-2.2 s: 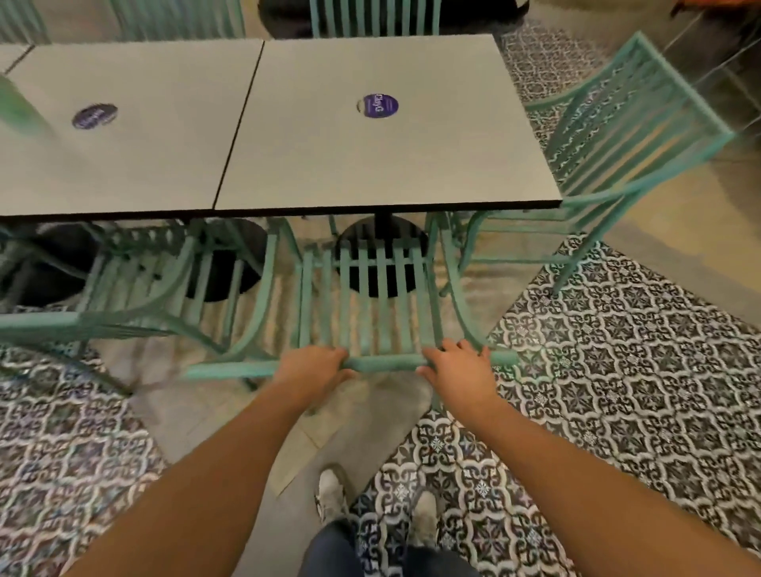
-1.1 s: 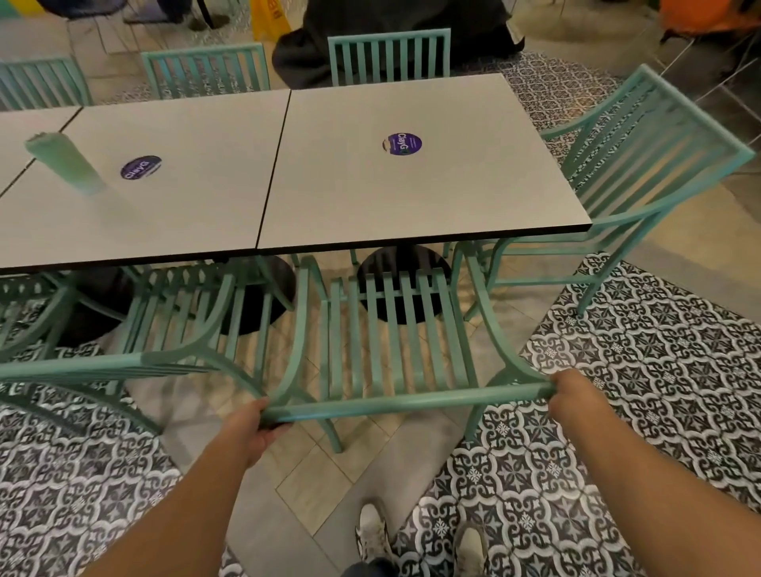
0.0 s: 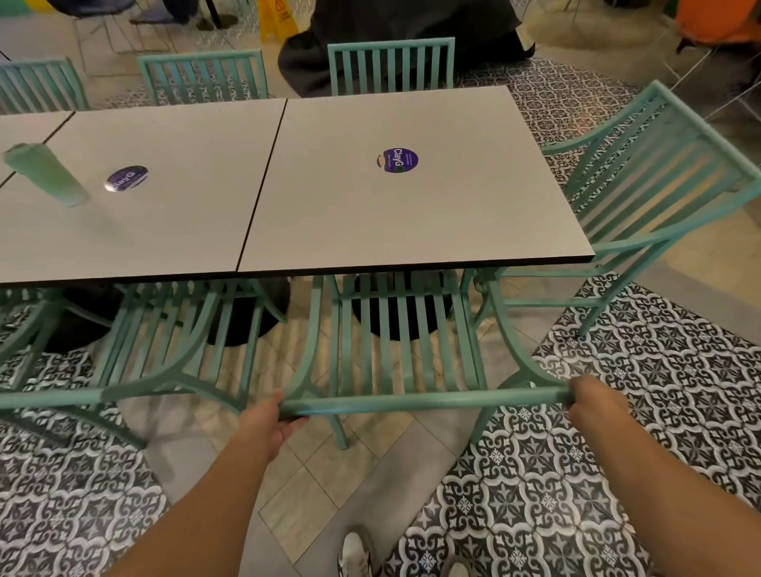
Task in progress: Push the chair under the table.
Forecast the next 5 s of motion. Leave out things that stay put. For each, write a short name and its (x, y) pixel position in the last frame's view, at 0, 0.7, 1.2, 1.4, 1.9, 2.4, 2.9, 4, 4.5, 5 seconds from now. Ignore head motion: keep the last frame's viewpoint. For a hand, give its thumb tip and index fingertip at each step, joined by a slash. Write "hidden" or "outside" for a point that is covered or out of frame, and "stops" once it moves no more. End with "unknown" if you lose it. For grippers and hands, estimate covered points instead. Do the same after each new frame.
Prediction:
left hand: (282, 392)/(279, 402) (297, 373)/(297, 381) (297, 372)/(298, 382) (298, 373)/(302, 383) (296, 374)/(297, 380) (298, 376)/(297, 381) (278, 366)/(275, 378) (417, 383)/(411, 373) (421, 370)/(405, 372) (290, 384)/(287, 394)
right hand: (567, 385)/(573, 395) (572, 361)/(579, 370) (571, 361)/(573, 372) (563, 360)/(562, 370) (566, 358)/(560, 374) (565, 358)/(565, 374) (595, 360)/(580, 371) (584, 381)/(580, 369) (585, 379)/(587, 364) (583, 372)/(578, 377)

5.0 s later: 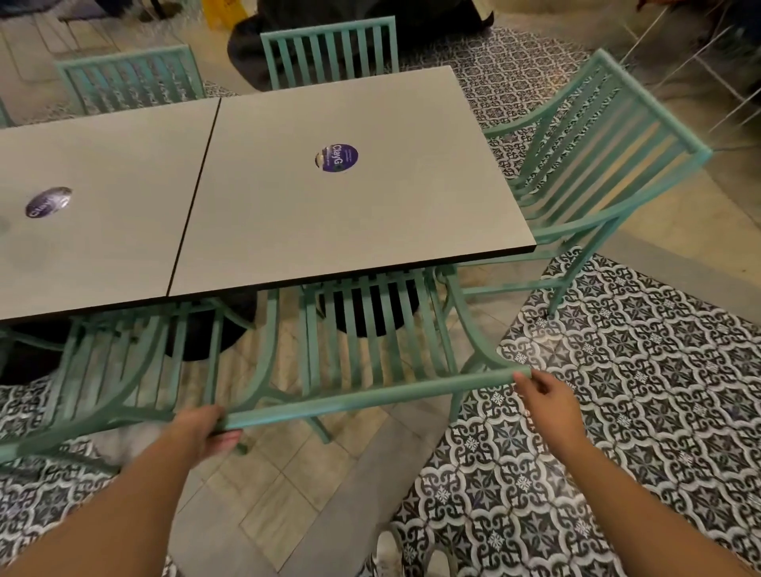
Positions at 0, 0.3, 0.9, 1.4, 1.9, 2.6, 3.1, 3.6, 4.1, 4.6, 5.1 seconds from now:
green slatted armchair: (371, 355) (370, 355) (401, 391) stops
green slatted armchair: (577, 188) (577, 188) (577, 188) (577, 188) (577, 188) (577, 188) (577, 188) (561, 159) (540, 183) (544, 183) (550, 183)
left hand: (222, 415)/(223, 424) (225, 413)/(226, 423) (357, 349)/(346, 328) (612, 304)/(602, 278) (755, 205)/(742, 190) (733, 82)/(715, 76) (665, 80)/(642, 70) (634, 91)/(611, 97) (683, 161)/(685, 177) (691, 159)/(683, 172) (703, 153)/(701, 152)
right hand: (516, 375)/(513, 379) (516, 375)/(512, 378) (517, 361)/(536, 337) (684, 315)/(699, 291) outside outside (684, 62)/(664, 50) (627, 73)/(604, 69) (594, 62)/(588, 69) (596, 64)/(600, 64) (603, 62)/(602, 64)

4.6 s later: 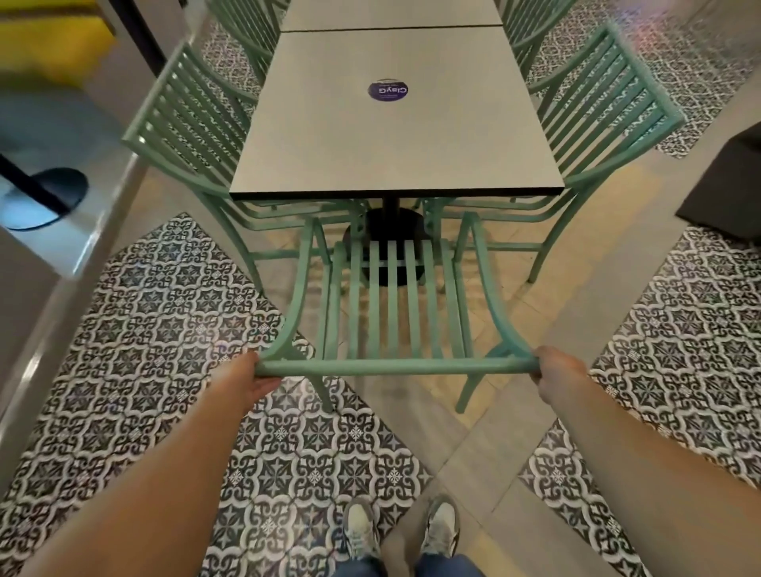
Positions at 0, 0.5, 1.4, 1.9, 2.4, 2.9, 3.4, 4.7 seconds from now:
green slatted armchair: (392, 319) (393, 328) (397, 330) (396, 333) (393, 333) (581, 180) stops
green slatted armchair: (585, 137) (585, 137) (585, 137) (585, 137) (585, 137) (585, 137) (585, 137) (565, 115)
left hand: (261, 359)/(263, 364) (261, 376)/(268, 380) (265, 379)/(271, 383) (263, 380)/(271, 386) (300, 357)/(290, 347) (568, 304)/(555, 288) (758, 198)/(738, 185) (646, 74)/(626, 81)
right hand: (533, 351)/(536, 360) (535, 362)/(544, 370) (541, 366)/(549, 372) (541, 369)/(548, 377) (538, 370)/(555, 362) (674, 338)/(683, 310) outside (653, 64)/(632, 53)

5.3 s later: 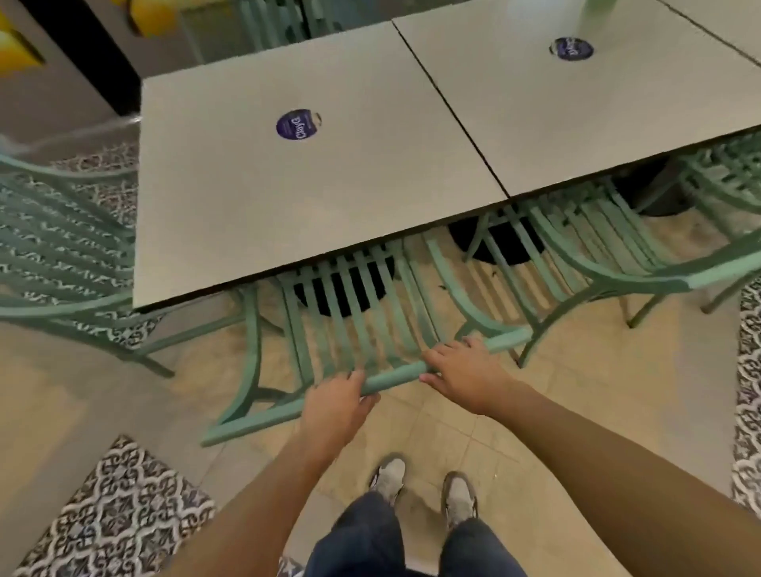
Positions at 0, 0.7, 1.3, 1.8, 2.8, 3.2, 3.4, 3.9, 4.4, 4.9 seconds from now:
green slatted armchair: (357, 339) (369, 344) (365, 339) (365, 328) (354, 316) stops
left hand: (378, 389)/(361, 382) (334, 402)/(315, 407) (230, 447)/(234, 446) (237, 423)/(238, 428) (218, 396)/(219, 403) (207, 400)/(216, 403) (207, 401)/(216, 406) (212, 402)/(220, 405) (296, 317)/(284, 314) (670, 282)/(671, 292)
right hand: (420, 372)/(428, 363) (457, 376)/(463, 349) (520, 340)/(529, 347) (519, 319)/(526, 328) (493, 301)/(497, 308) (494, 300)/(496, 310) (493, 300)/(498, 311) (495, 298)/(499, 307) (609, 294)/(593, 306) outside

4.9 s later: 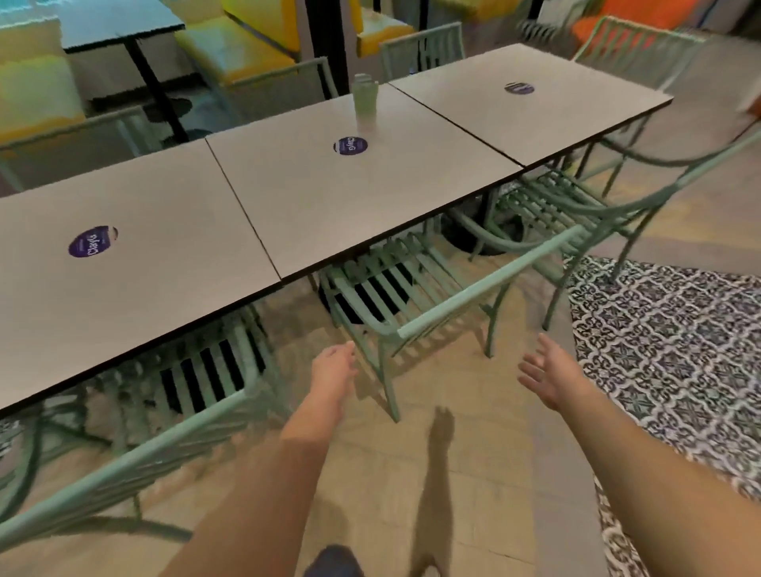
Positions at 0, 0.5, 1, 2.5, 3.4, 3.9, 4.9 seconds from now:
green slatted armchair: (416, 297) (416, 297) (433, 303) (424, 296) (411, 294) stops
green slatted armchair: (583, 208) (583, 208) (583, 208) (583, 208) (583, 208) (715, 136) (691, 141)
left hand: (350, 343)/(357, 350) (419, 305)/(432, 318) (410, 313)/(415, 326) (401, 301)/(404, 312) (585, 201)/(576, 191) (720, 174)/(704, 169) (698, 171)/(685, 172)
right hand: (539, 334)/(534, 344) (558, 265)/(553, 278) (548, 236)/(546, 247) (538, 225)/(541, 237) (707, 203)/(714, 197) outside (730, 151)/(715, 149)

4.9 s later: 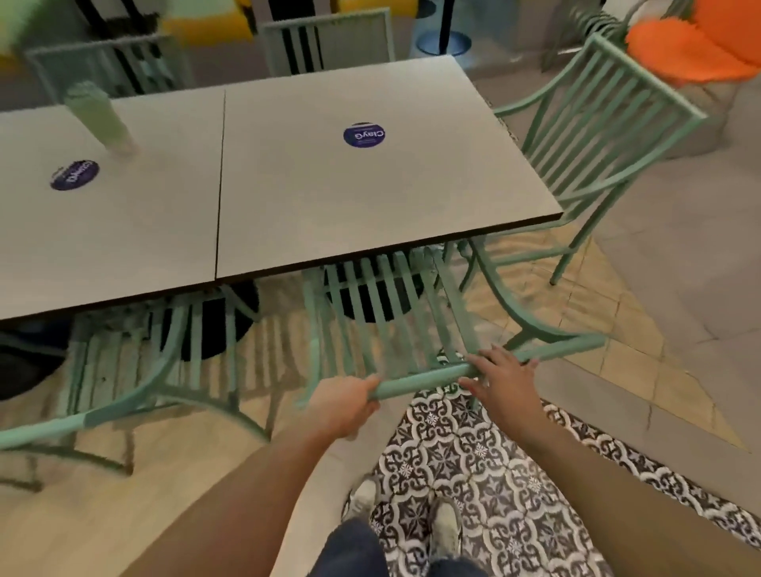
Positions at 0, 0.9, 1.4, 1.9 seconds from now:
green slatted armchair: (416, 333) (411, 313) stops
left hand: (379, 395)/(376, 383) (328, 329)/(307, 328) (303, 363)/(304, 372) (306, 364)/(305, 371)
right hand: (458, 378)/(463, 356) (477, 313)/(503, 293) (537, 315)/(547, 318) (540, 312)/(546, 315)

